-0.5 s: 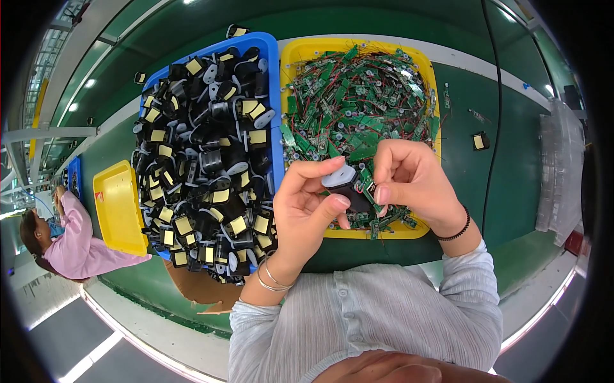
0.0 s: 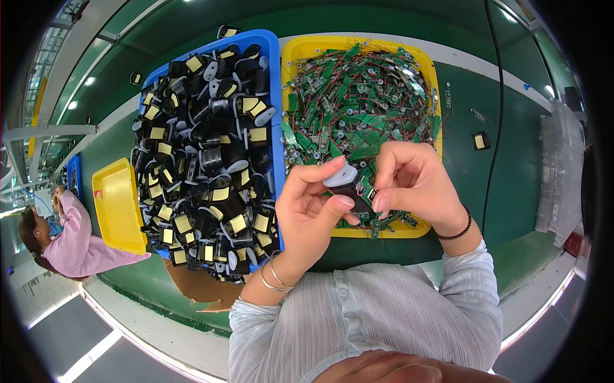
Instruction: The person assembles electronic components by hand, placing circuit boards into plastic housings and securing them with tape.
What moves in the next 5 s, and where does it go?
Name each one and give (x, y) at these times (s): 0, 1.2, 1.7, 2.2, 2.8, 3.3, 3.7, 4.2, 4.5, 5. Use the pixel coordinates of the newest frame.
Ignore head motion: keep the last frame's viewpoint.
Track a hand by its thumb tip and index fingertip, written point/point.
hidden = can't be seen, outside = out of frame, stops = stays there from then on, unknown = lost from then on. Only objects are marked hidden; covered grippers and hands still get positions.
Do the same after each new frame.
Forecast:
black plastic housing with grey cap: (350, 187) (366, 183) (346, 198) (266, 201) (354, 9) (328, 15) stops
green circuit board with wires: (368, 193) (358, 198) (360, 203) hidden hidden hidden hidden hidden hidden hidden
black plastic housing with grey cap: hidden hidden hidden hidden hidden (291, 184) (330, 150) (359, 165) stops
green circuit board with wires: hidden hidden hidden hidden hidden hidden (391, 161) (385, 159) (390, 165) (394, 174)
left hand: (349, 200)/(338, 162) (368, 206)/(352, 156) (358, 210)/(344, 173) (346, 203)/(325, 157) (275, 110)/(255, 104) (301, 200)/(283, 177) (331, 171)/(319, 150) (359, 188)/(352, 162) (358, 187)/(347, 161) (359, 191)/(350, 168)
right hand: (374, 201)/(386, 189) (360, 206)/(378, 199) (367, 205)/(374, 185) (359, 192)/(365, 181) (368, 14)/(374, 9) (374, 160)/(372, 148) (400, 164)/(408, 157) (390, 166)/(394, 173) (389, 161)/(380, 154) (374, 190)/(381, 172)

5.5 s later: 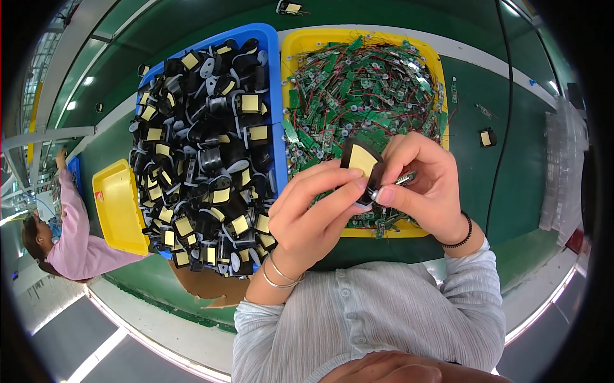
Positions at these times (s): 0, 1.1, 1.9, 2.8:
black plastic housing with grey cap: (362, 169) (343, 167) (339, 197) (340, 197)
green circuit board with wires: (403, 179) (359, 192) (369, 200) (362, 202)
left hand: (365, 199)/(360, 179) (340, 191)/(333, 175) (331, 196)/(336, 157) (341, 198)/(334, 165)
right hand: (377, 195)/(391, 181) (358, 195)/(353, 184) (377, 200)/(374, 191) (369, 204)/(367, 198)

